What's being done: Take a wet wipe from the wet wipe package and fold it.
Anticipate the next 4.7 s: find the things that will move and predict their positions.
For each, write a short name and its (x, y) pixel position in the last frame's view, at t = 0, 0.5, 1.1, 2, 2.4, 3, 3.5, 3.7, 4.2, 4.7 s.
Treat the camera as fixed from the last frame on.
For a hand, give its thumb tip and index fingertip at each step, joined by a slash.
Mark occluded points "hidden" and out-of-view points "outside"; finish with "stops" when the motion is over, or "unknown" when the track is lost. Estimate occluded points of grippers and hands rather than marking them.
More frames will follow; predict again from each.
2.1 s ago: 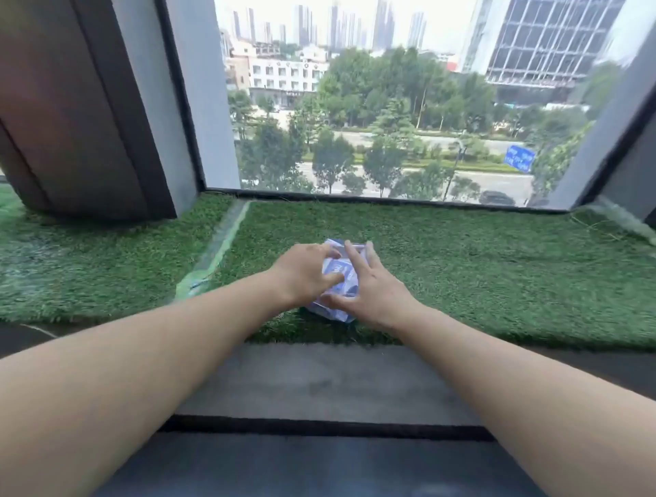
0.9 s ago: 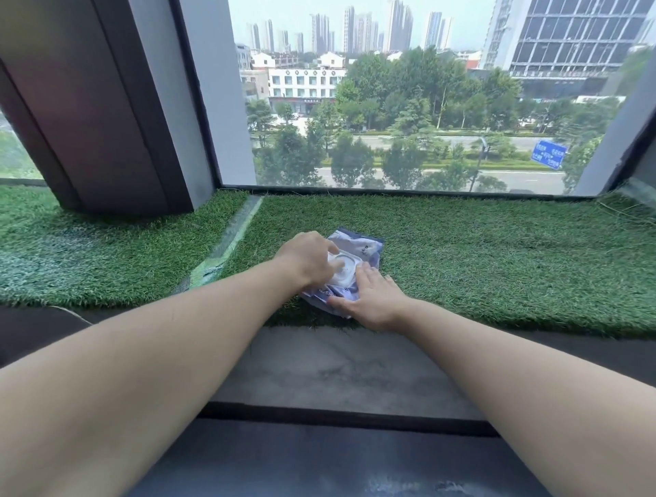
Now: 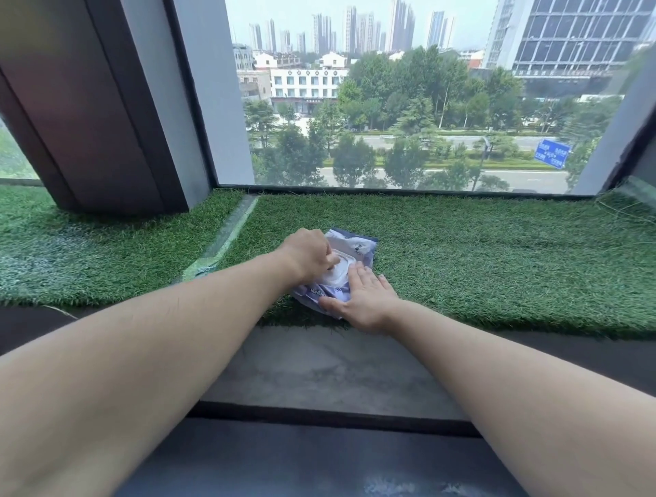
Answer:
purple wet wipe package: (336, 272) (337, 272) (339, 274) (338, 271) (334, 273) (331, 270) (314, 290) stops
white wet wipe: hidden hidden hidden hidden hidden (342, 194) (296, 329) outside outside outside
left hand: (338, 259)/(326, 266) (332, 263)/(335, 263) (328, 263)/(328, 255) (335, 265)/(328, 261) (331, 267)/(326, 260) (321, 183)/(322, 190) (282, 308)/(275, 294) (250, 477)/(235, 388) outside outside
right hand: (321, 295)/(354, 262) (321, 294)/(354, 261) (320, 296)/(353, 260) (321, 281)/(351, 256) (318, 293)/(350, 251) (317, 294)/(352, 252) (316, 296)/(299, 296) (280, 430)/(263, 413) outside outside

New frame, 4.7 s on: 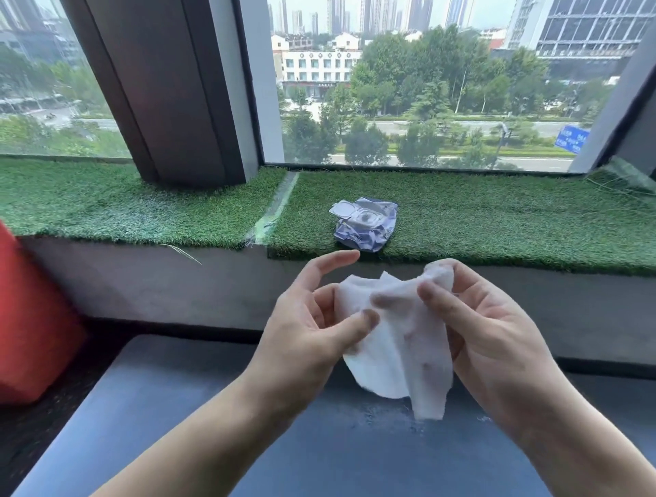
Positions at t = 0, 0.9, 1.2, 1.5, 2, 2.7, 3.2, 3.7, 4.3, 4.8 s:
white wet wipe: (398, 334) (385, 323) (384, 316) (385, 291) (379, 289) (400, 310) (378, 300) (374, 290) (368, 321) (373, 322)
left hand: (374, 316)/(359, 259) (336, 298)/(352, 286) (348, 309)/(325, 263) (302, 291)/(337, 276) (327, 304)/(323, 234) (326, 296)/(333, 269) (301, 268)/(307, 270) (309, 263)/(311, 257) (317, 306)/(321, 282) (368, 323)/(369, 279)
right hand: (421, 283)/(424, 293) (446, 268)/(446, 273) (432, 279)/(462, 283) (435, 336)/(428, 245) (437, 303)/(464, 215) (461, 298)/(444, 288) (450, 294)/(430, 293) (437, 289)/(429, 288) (393, 328)/(394, 296) (381, 322)/(378, 292)

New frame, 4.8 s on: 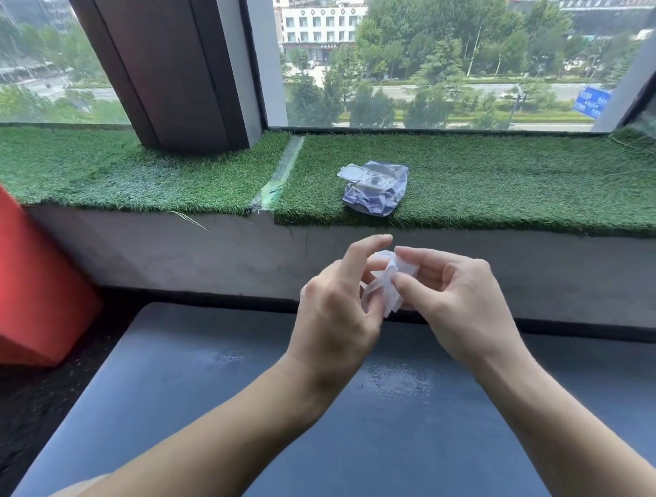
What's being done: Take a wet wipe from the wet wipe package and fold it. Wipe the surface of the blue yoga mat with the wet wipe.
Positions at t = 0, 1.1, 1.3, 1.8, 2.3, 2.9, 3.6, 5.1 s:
white wet wipe: (387, 280) (396, 302) (391, 305) (342, 299) (208, 297) (102, 281) (148, 313) (149, 329)
left hand: (382, 281)/(385, 236) (363, 284)/(348, 281) (376, 299)/(352, 278) (349, 295)/(356, 265) (213, 287)/(223, 281) (100, 270)/(118, 273) (137, 315)/(152, 310) (135, 330)/(151, 325)
right hand: (396, 280)/(393, 251) (420, 290)/(407, 261) (418, 299)/(425, 275) (345, 282)/(339, 265) (221, 293)/(221, 291) (112, 276)/(110, 273) (129, 362)/(168, 312) (126, 379)/(161, 322)

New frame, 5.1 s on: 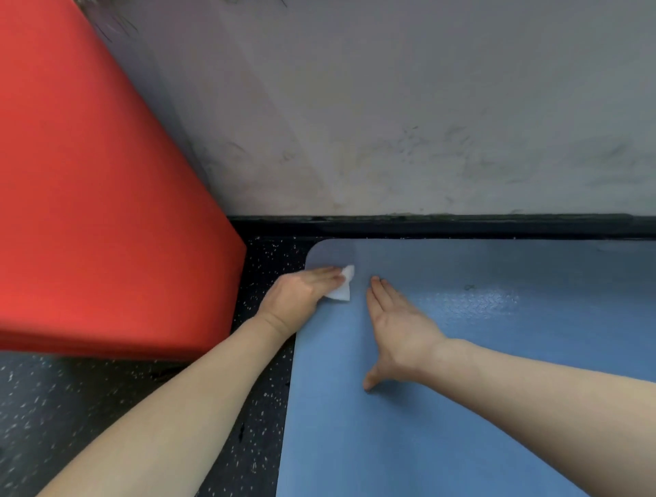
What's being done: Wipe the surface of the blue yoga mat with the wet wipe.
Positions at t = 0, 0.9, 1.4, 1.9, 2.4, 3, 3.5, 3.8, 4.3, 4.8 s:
white wet wipe: (340, 284) (324, 302) (340, 324) (331, 311) (341, 348) (331, 389) (329, 402) (333, 420) (321, 408) (331, 486)
left hand: (320, 287)/(340, 277) (303, 310)/(324, 292) (324, 323)/(337, 317) (311, 322)/(327, 312) (326, 356)/(340, 350) (316, 392)/(330, 393) (316, 405)/(329, 404) (322, 422)/(335, 421) (307, 421)/(322, 416) (317, 474)/(332, 475)
right hand: (357, 378)/(371, 274) (359, 419)/(363, 310) (360, 419)/(360, 310) (357, 424)/(360, 310) (354, 440)/(360, 323) (357, 486)/(352, 355) (360, 492)/(352, 360) outside/(343, 381) outside/(354, 411) outside/(347, 458)

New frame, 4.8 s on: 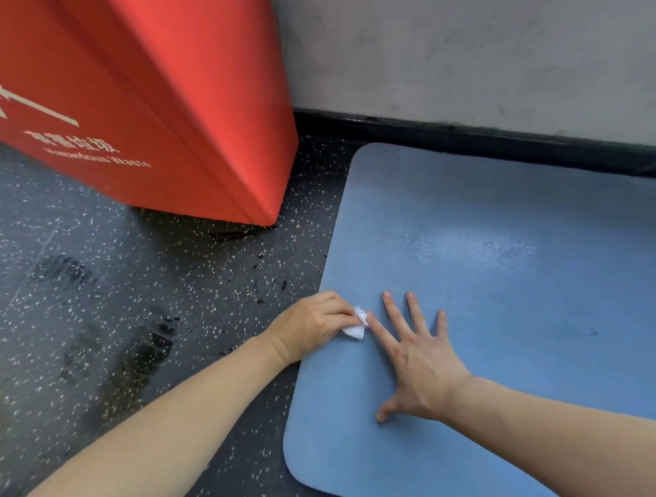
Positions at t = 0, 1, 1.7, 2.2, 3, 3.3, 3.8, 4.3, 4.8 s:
white wet wipe: (356, 324) (338, 422) (336, 473) (379, 476) (379, 365) (378, 329) (398, 302) (397, 219) (417, 210)
left hand: (346, 315)/(357, 317) (330, 417)/(338, 421) (323, 464)/(335, 468) (372, 469)/(380, 475) (367, 357)/(376, 356) (365, 325)/(375, 324) (387, 308)/(395, 306) (386, 222)/(391, 222) (400, 217)/(409, 213)
right hand: (376, 415)/(371, 307) (367, 476)/(353, 359) (373, 475)/(356, 362) (397, 492)/(387, 361) (408, 485)/(403, 366) (402, 454)/(408, 338) (414, 391)/(418, 287) (415, 389)/(417, 286) (412, 367)/(416, 273)

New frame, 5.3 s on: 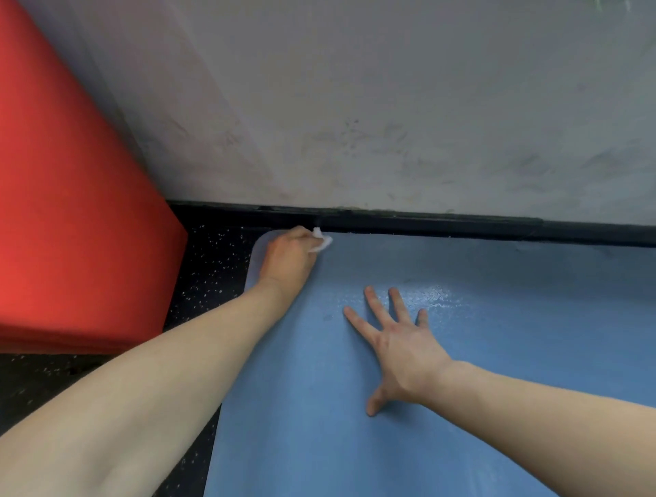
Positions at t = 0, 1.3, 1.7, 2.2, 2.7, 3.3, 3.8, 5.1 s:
white wet wipe: (321, 241) (351, 332) (338, 320) (353, 379) (361, 440) outside outside outside
left hand: (321, 248)/(318, 246) (344, 335)/(346, 334) (334, 324)/(336, 321) (347, 388)/(349, 385) (354, 447)/(358, 444) outside outside outside
right hand: (368, 410)/(350, 302) (371, 451)/(365, 331) (374, 454)/(371, 333) (381, 492)/(384, 355) outside/(377, 378) outside/(378, 413) outside/(362, 478) outside/(408, 479)

